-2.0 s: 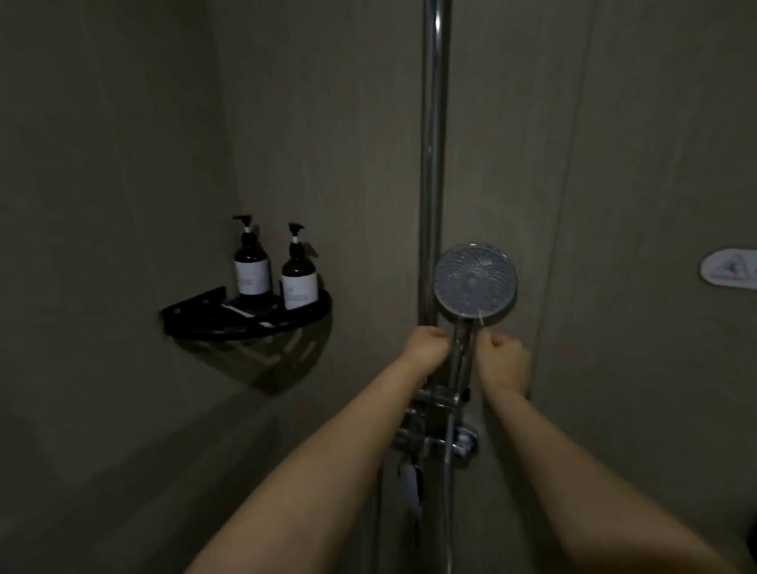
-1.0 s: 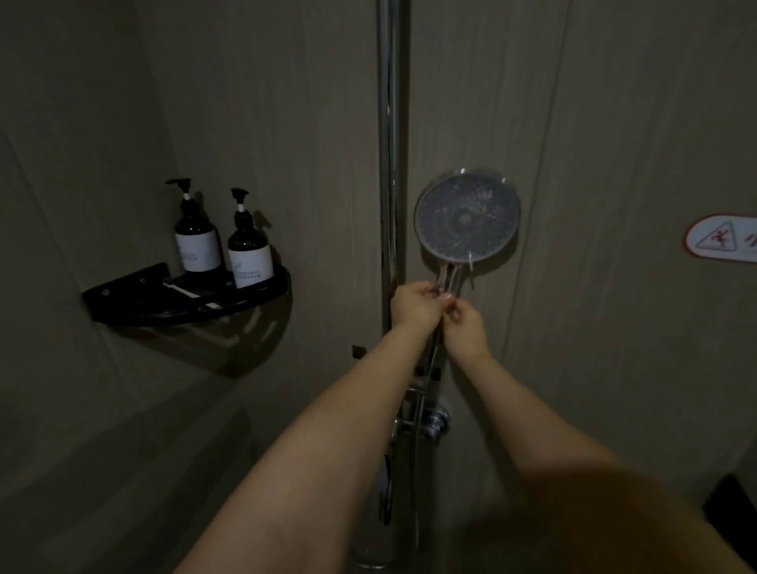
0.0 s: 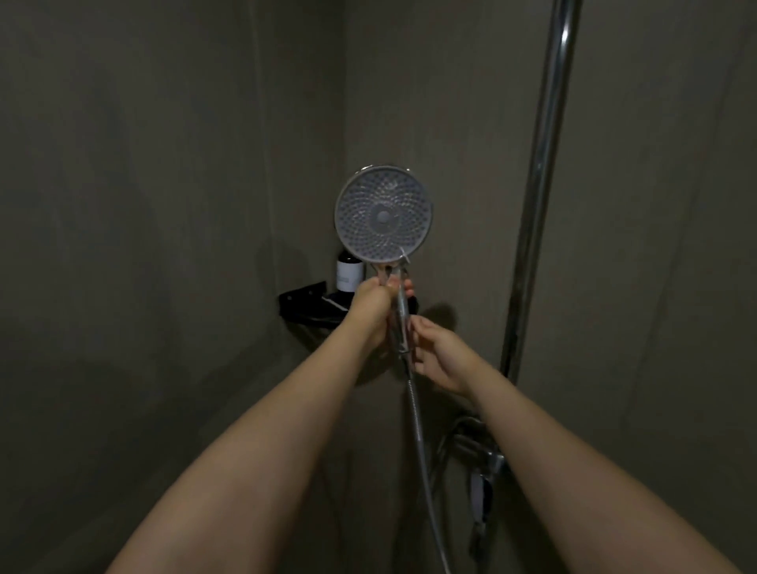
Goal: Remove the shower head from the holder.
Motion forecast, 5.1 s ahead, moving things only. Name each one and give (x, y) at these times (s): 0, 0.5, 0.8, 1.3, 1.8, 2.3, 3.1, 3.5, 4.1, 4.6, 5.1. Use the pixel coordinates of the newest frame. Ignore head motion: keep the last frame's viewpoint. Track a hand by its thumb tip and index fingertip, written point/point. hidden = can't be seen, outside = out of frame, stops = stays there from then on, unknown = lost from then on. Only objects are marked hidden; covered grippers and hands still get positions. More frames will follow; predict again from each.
round chrome shower head: (383, 215) (298, 217) (289, 217) (302, 219) (291, 219) (284, 225) (285, 223) (287, 224) (290, 222) (289, 225) (297, 225)
flexible metal shower hose: (423, 471) (360, 470) (379, 463) (381, 465) (356, 472) (371, 468) (357, 477) (368, 478) (361, 480) (365, 483) (368, 483)
left hand: (396, 281)/(409, 279) (324, 279)/(333, 278) (314, 276)/(326, 278) (329, 278)/(339, 280) (320, 279)/(331, 280) (313, 284)/(322, 285) (315, 282)/(324, 285) (315, 284)/(325, 287) (320, 284)/(330, 286) stops
right hand: (408, 321)/(393, 320) (340, 357)/(333, 364) (336, 355)/(335, 362) (354, 350)/(343, 356) (339, 353)/(335, 354) (335, 357)/(331, 359) (342, 351)/(331, 353) (338, 355)/(329, 359) (337, 361)/(331, 361) (337, 366)/(333, 364) (343, 364)/(332, 365)

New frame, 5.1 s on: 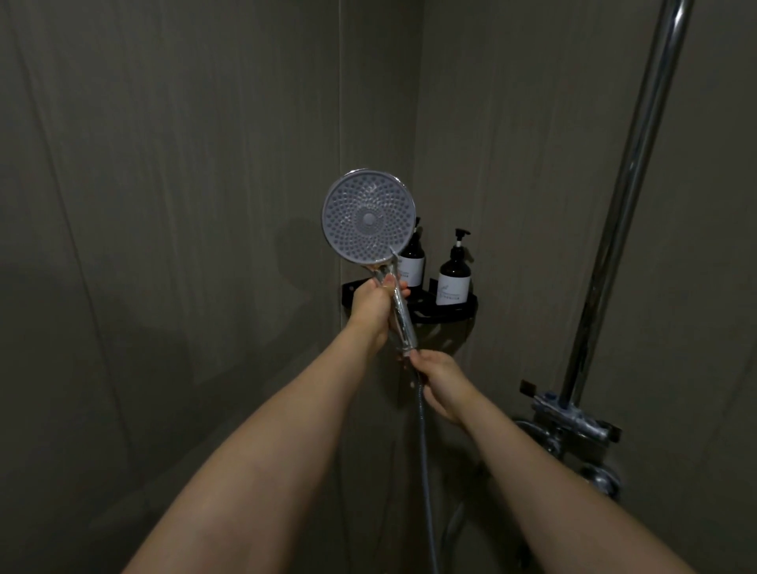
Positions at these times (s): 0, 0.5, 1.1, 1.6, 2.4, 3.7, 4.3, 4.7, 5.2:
round chrome shower head: (369, 218) (361, 218) (357, 228) (349, 237) (361, 259) (520, 305) (534, 309) (522, 311) (515, 312)
flexible metal shower hose: (426, 471) (424, 475) (429, 481) (421, 468) (429, 460) (596, 516) (607, 514) (580, 512) (588, 528)
left hand: (390, 278)/(400, 279) (384, 276)/(394, 277) (378, 284)/(388, 286) (374, 294)/(382, 295) (374, 315)/(383, 317) (525, 365)/(539, 367) (534, 366)/(543, 367) (524, 369)/(533, 368) (516, 372)/(530, 372)
right hand: (405, 354)/(396, 354) (399, 364)/(392, 364) (400, 368)/(390, 370) (427, 343)/(416, 343) (421, 330)/(413, 336) (597, 393)/(601, 381) (609, 414)/(613, 401) (591, 419)/(599, 410) (598, 431)/(591, 426)

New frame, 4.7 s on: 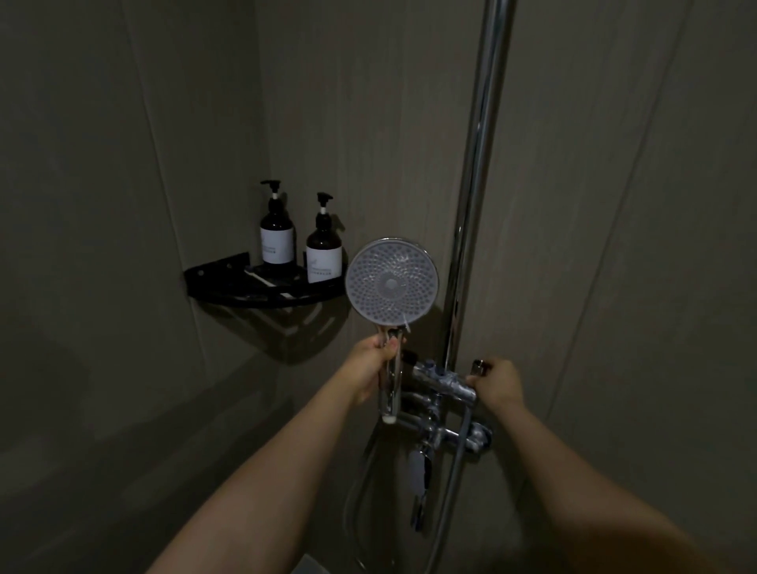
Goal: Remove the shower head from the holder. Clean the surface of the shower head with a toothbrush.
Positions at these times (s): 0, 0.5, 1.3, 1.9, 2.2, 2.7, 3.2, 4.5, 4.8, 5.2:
round chrome shower head: (392, 283) (383, 285) (202, 199) (182, 192) (186, 187) (170, 187) (233, 268) (174, 273) (170, 278) (137, 279)
flexible metal shower hose: (454, 479) (461, 494) hidden hidden hidden hidden (455, 502) stops
white toothbrush: (260, 278) (260, 278) (260, 278) (262, 279) (255, 252) (272, 206) (219, 271) (171, 316) (258, 233) (158, 336)
left hand: (397, 345)/(407, 342) (389, 350)/(401, 349) (224, 264)/(233, 268) (204, 251)/(209, 250) (206, 244)/(213, 245) (195, 242)/(202, 251) (249, 333)/(253, 347) (195, 355)/(195, 375) (185, 363)/(181, 384) (169, 367)/(170, 387)
right hand: (465, 380)/(472, 369) (470, 392)/(466, 386) (273, 267)/(282, 277) (272, 286)/(281, 281) (270, 263)/(273, 260) (277, 222)/(274, 236) (237, 275)/(253, 297) (199, 321)/(218, 336) (278, 251)/(291, 273) (175, 346)/(207, 360)

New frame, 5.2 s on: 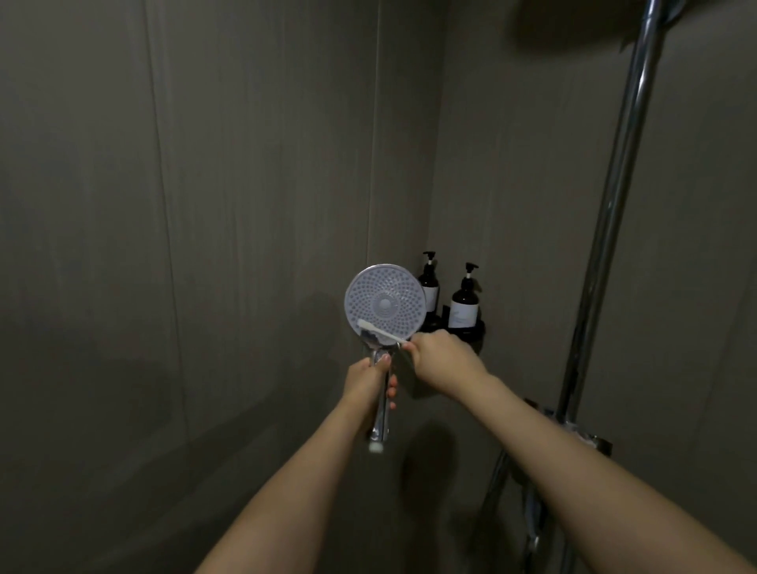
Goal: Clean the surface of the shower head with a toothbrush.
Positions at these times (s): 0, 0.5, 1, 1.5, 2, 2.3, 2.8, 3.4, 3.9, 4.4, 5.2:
round chrome shower head: (384, 304) (400, 294) (394, 299) (391, 301) (387, 305) (389, 303) (383, 308) (392, 303) (404, 303) (403, 296) (393, 300)
white toothbrush: (392, 336) (435, 300) (443, 291) (470, 295) (455, 322) (417, 343) (390, 343) (385, 323) (394, 319) (395, 319) (455, 282)
right hand: (403, 342)/(412, 355) (449, 315)/(451, 327) (460, 299)/(467, 315) (480, 310)/(483, 322) (468, 333)/(473, 347) (438, 342)/(444, 355) (413, 343)/(421, 357) (402, 332)/(411, 347) (419, 320)/(422, 328) (418, 327)/(416, 346) (468, 295)/(471, 313)

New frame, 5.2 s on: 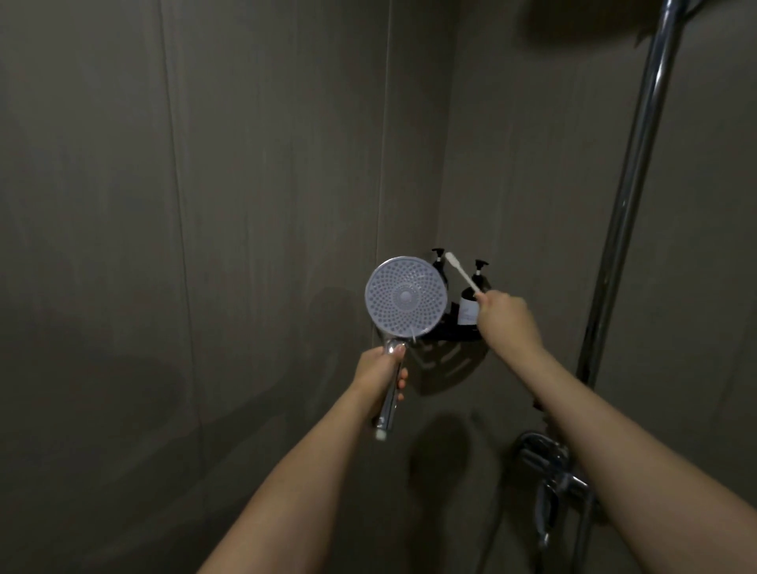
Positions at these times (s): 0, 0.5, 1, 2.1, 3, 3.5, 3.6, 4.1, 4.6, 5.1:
round chrome shower head: (406, 297) (418, 303) (425, 302) (473, 349) (486, 410) (493, 409) (496, 409) (482, 409) (478, 409) (482, 417)
white toothbrush: (468, 279) (473, 291) (487, 300) (488, 385) (506, 479) (510, 477) (509, 476) (495, 476) (489, 476) (501, 484)
left hand: (403, 348)/(405, 360) (414, 354)/(416, 367) (423, 351)/(425, 365) (487, 384)/(500, 403) (503, 462)/(507, 469) (506, 461)/(510, 470) (508, 461)/(511, 470) (493, 460)/(496, 468) (486, 460)/(488, 468) (499, 471)/(502, 477)
right hand: (481, 292)/(484, 310) (488, 303)/(486, 316) (500, 317)/(499, 328) (499, 409)/(491, 397) (562, 453)/(553, 460) (555, 459)/(552, 452) (556, 461)/(553, 453) (553, 453)/(547, 455) (553, 464)/(560, 463) (504, 502)/(512, 521)

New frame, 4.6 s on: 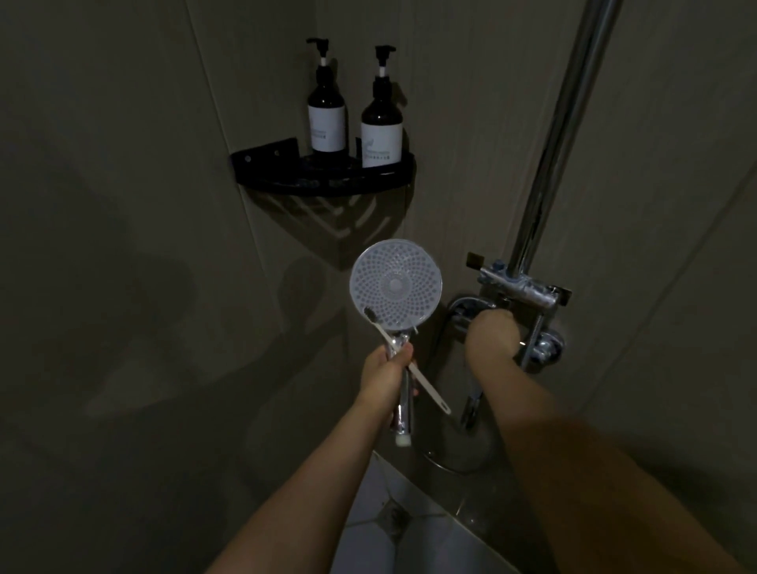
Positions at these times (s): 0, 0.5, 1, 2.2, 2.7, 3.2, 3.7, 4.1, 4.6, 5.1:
round chrome shower head: (395, 285) (400, 295) (416, 361) (416, 392) (415, 393) (410, 397) (401, 409) (399, 412) (360, 367) (329, 290)
white toothbrush: (412, 365) (425, 374) (443, 435) (439, 462) (438, 464) (446, 452) (485, 466) (492, 464) (437, 378) (432, 295)
left hand: (407, 346)/(410, 356) (424, 357)/(427, 365) (441, 419)/(442, 427) (437, 447)/(437, 457) (436, 448)/(435, 458) (426, 438)/(434, 449) (411, 448)/(422, 461) (411, 451)/(421, 464) (376, 408)/(387, 423) (351, 335)/(362, 346)
right hand: (488, 329)/(496, 325) (429, 396)/(438, 418) (456, 430)/(461, 440) (480, 368)/(472, 382) (478, 371)/(472, 388) (465, 472)/(459, 484) (499, 490)/(495, 492) (506, 494)/(503, 500) (454, 391)/(452, 397) (433, 336)/(433, 329)

